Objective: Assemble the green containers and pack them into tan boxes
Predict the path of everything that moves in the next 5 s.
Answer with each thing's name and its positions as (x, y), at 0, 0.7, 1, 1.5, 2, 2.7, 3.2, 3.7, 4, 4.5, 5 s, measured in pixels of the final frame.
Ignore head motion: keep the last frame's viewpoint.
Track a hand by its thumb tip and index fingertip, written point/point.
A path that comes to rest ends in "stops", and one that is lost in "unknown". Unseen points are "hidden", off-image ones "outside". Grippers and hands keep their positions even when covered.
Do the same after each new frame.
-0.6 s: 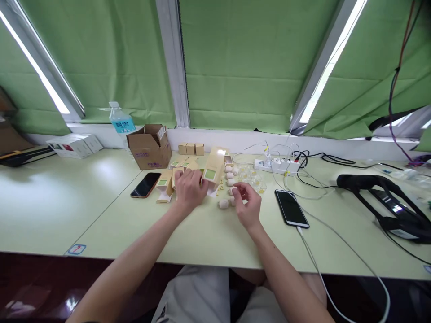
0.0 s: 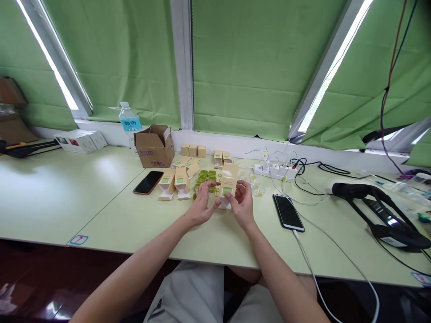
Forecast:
tan paper box with green label: (228, 184) (219, 182) (220, 181) (221, 181) (223, 183) (224, 183) (221, 182) (221, 181) (221, 182) (214, 191) (206, 213)
left hand: (221, 199)/(217, 185) (217, 194)/(212, 182) (216, 194)/(215, 183) (214, 198)/(218, 183) (217, 197)/(222, 185) (222, 204)/(220, 180) (219, 199)/(216, 183) (220, 197)/(216, 184) (220, 195)/(216, 185) (217, 201)/(213, 177) (195, 212)/(212, 202)
right hand: (226, 191)/(236, 183) (222, 197)/(232, 184) (223, 196)/(224, 186) (227, 199)/(224, 184) (226, 195)/(225, 186) (228, 195)/(226, 183) (224, 199)/(222, 185) (223, 201)/(223, 186) (225, 197)/(223, 187) (225, 204)/(221, 206) (234, 192)/(230, 195)

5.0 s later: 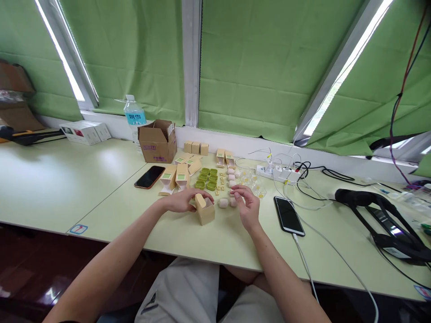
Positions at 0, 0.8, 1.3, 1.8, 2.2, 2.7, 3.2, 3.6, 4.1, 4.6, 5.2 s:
green container base: hidden (200, 192) (202, 169) (206, 170) (210, 175) (216, 180) (221, 186) (220, 188) (221, 189) (218, 181) (225, 183)
small yellow plastic clip: (217, 192) (217, 192) (221, 189) (226, 186) (230, 183) (225, 184) (224, 186) (223, 185) (221, 183) stops
left hand: (195, 210)/(212, 200) (200, 198)/(201, 189) (208, 175)/(205, 163) (210, 178)/(208, 164) (211, 183)/(216, 165) (214, 187)/(220, 173) (219, 192)/(226, 180) (220, 195)/(226, 183) (219, 197)/(226, 184) (216, 187)/(221, 173) (221, 181)/(220, 181)
right hand: (235, 191)/(231, 194) (235, 192)/(231, 194) (222, 192)/(219, 193) (223, 191)/(222, 190) (233, 185)/(230, 184) (228, 186)/(224, 184) (228, 186)/(222, 185) (227, 186)/(221, 190) (226, 186)/(220, 190) (227, 188)/(222, 184) (223, 188)/(226, 176)

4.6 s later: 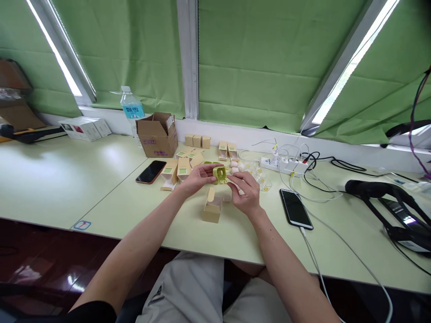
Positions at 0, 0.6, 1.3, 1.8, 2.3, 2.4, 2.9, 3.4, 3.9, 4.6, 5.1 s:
green container base: (220, 174) (228, 176) (226, 176) (222, 179) (223, 179) (223, 179) (213, 166) (213, 166) (220, 171) (224, 174) (227, 173)
pale pink cylindrical roller: (227, 197) (227, 197) (227, 197) (227, 197) (227, 197) (227, 197) (227, 197) (228, 184) (231, 175) stops
left hand: (219, 180)/(224, 166) (224, 175)/(222, 174) (223, 172)/(220, 174) (219, 174)/(226, 176) (220, 176)/(227, 175) (220, 176)/(227, 175) (210, 164)/(216, 162) (210, 164)/(214, 159) (223, 170)/(224, 164) (227, 176)/(227, 169) (231, 184)/(230, 166)
right hand: (230, 182)/(225, 177) (226, 182)/(229, 169) (226, 182)/(229, 170) (223, 183)/(221, 178) (222, 183)/(215, 179) (222, 184)/(216, 180) (230, 182)/(230, 174) (226, 187)/(228, 181) (229, 175)/(231, 171) (229, 174)/(230, 175) (230, 172)/(227, 173)

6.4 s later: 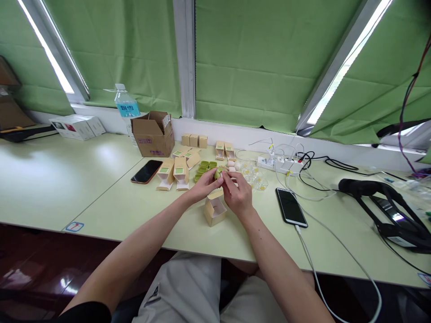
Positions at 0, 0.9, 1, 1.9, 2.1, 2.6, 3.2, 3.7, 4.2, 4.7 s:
green container base: (220, 173) (217, 173) (218, 173) (204, 161) (205, 161) (204, 162) (209, 162) (218, 170) (222, 174) (228, 176)
pale pink cylindrical roller: (222, 178) (218, 176) (218, 177) (210, 161) (211, 161) (211, 162) (216, 162) (224, 171) (228, 176) hidden
clear plastic cover with yellow spot: (262, 185) (262, 185) (262, 185) hidden hidden hidden (263, 174) (235, 174) (231, 177) (231, 181)
right hand: (223, 181)/(219, 170) (222, 182)/(218, 174) (224, 181)/(219, 174) (258, 171)/(257, 164) (264, 180)/(261, 177) (264, 186)/(263, 184) (258, 175)/(267, 164) (231, 180)/(234, 167) (224, 182)/(226, 168) (224, 182)/(227, 168)

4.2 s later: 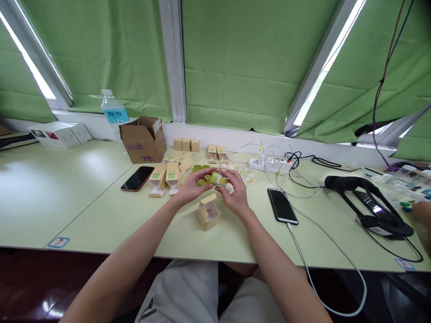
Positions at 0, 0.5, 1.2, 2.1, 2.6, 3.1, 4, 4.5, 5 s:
tan paper box with green label: (209, 214) (209, 214) (209, 214) (208, 198) (205, 201) (205, 203) (205, 204) (206, 202) (205, 200)
green container base: (214, 178) (220, 180) (227, 174) (232, 173) (216, 184) (209, 188) (206, 192) (206, 194) (207, 197)
pale pink cylindrical roller: (220, 179) hidden hidden hidden (214, 189) hidden hidden hidden hidden
clear plastic cover with yellow spot: (222, 180) (222, 184) (227, 180) (229, 178) (212, 192) (206, 196) hidden hidden hidden
left hand: (215, 184)/(217, 170) (218, 183)/(219, 173) (198, 196)/(193, 183) (203, 203)/(204, 194) (205, 194)/(206, 195) (201, 194)/(207, 191) (201, 197)/(207, 185) (208, 203)/(208, 185) (203, 198)/(204, 185)
right hand: (217, 186)/(218, 172) (217, 185)/(219, 172) (221, 179)/(232, 172) (228, 175)/(234, 169) (209, 191)/(221, 179) (208, 197)/(212, 185) (212, 201)/(206, 186) (209, 201)/(206, 191) (218, 190)/(217, 183)

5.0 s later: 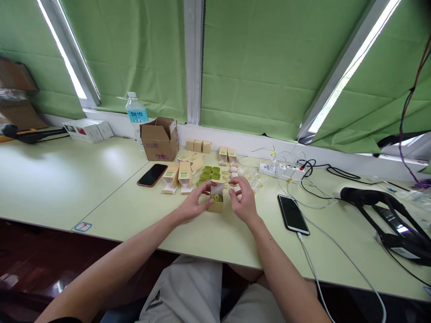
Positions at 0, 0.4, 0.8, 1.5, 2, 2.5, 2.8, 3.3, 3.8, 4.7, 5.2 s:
tan paper box with green label: (215, 200) (216, 201) (214, 203) (215, 202) (215, 202) (213, 173) (196, 133) (191, 145) stops
left hand: (213, 198)/(215, 186) (214, 193)/(214, 188) (210, 197)/(213, 193) (212, 197)/(213, 199) (216, 203)/(218, 194) (211, 176)/(216, 165) (197, 141)/(196, 133) (192, 149)/(190, 144) (193, 150)/(192, 147) (212, 152)/(212, 147) (206, 171)/(211, 171)
right hand: (228, 191)/(227, 184) (220, 197)/(221, 191) (219, 198)/(220, 197) (221, 200)/(218, 203) (224, 195)/(221, 201) (236, 190)/(229, 189) (234, 193)/(228, 188) (230, 199)/(225, 188) (230, 200)/(224, 189) (225, 202)/(220, 192) (222, 199)/(223, 206)

